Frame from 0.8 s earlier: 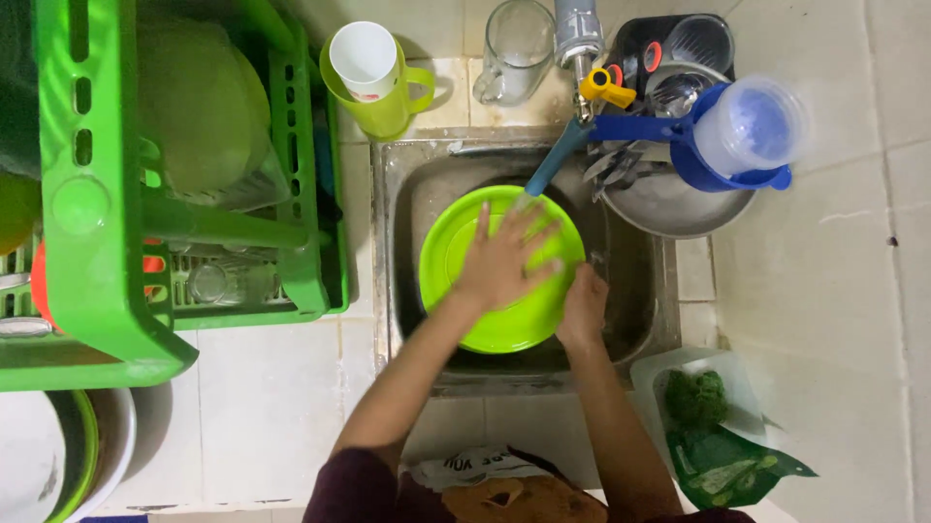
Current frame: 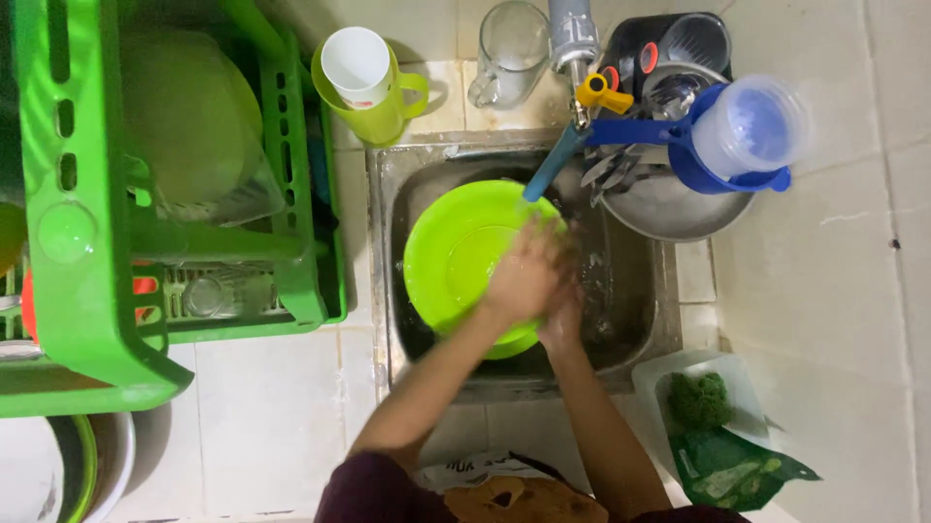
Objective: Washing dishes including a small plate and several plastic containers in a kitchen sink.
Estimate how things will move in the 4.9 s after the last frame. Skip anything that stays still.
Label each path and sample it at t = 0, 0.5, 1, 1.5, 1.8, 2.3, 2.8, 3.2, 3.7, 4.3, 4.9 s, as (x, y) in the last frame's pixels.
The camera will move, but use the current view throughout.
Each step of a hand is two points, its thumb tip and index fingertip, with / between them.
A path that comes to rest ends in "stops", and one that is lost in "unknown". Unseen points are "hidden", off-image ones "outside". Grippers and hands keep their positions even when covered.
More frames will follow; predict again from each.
lime green plastic plate: (484, 261) (493, 236) (463, 258) (513, 265) (495, 278) (511, 262) (454, 270) (417, 272) (430, 322) (479, 344) outside
left hand: (571, 285)/(575, 246) (405, 232)/(403, 226) (424, 286)/(426, 292) (415, 327)/(425, 305) (380, 311)/(376, 279) (449, 272)/(456, 265) (425, 319)/(408, 252) (374, 343)/(306, 267) (387, 389)/(299, 339) outside outside
right hand: (573, 259)/(548, 248) (568, 254)/(540, 234) (513, 199)/(483, 206) (587, 267)/(568, 264) (565, 276)/(550, 277) (580, 282)/(567, 285) (492, 213)/(491, 237) (522, 269)/(512, 263) (497, 382)/(476, 337) outside unknown

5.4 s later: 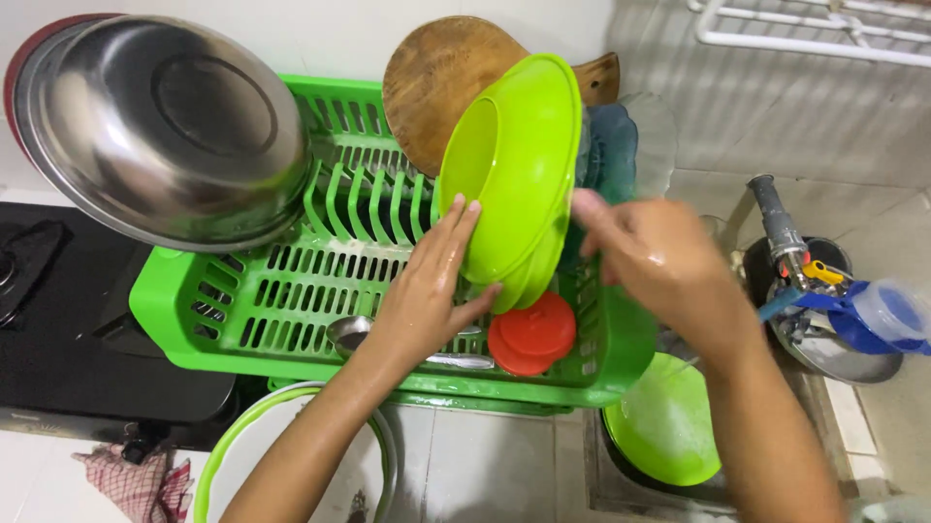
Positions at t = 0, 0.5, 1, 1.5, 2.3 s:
lime green plastic plate: (512, 171) (535, 265) (535, 265) (535, 265) hidden
lime green plastic plate: (666, 420) (661, 404) (640, 398) (645, 410) (677, 397)
left hand: (496, 292)/(470, 205) (585, 473)/(598, 466) (611, 425)/(598, 409) (613, 421)/(588, 393) (645, 422)/(634, 406)
right hand: (574, 203)/(598, 261) (659, 459)/(671, 410) (695, 420)/(706, 393) (712, 414)/(709, 411) (659, 379)/(684, 353)

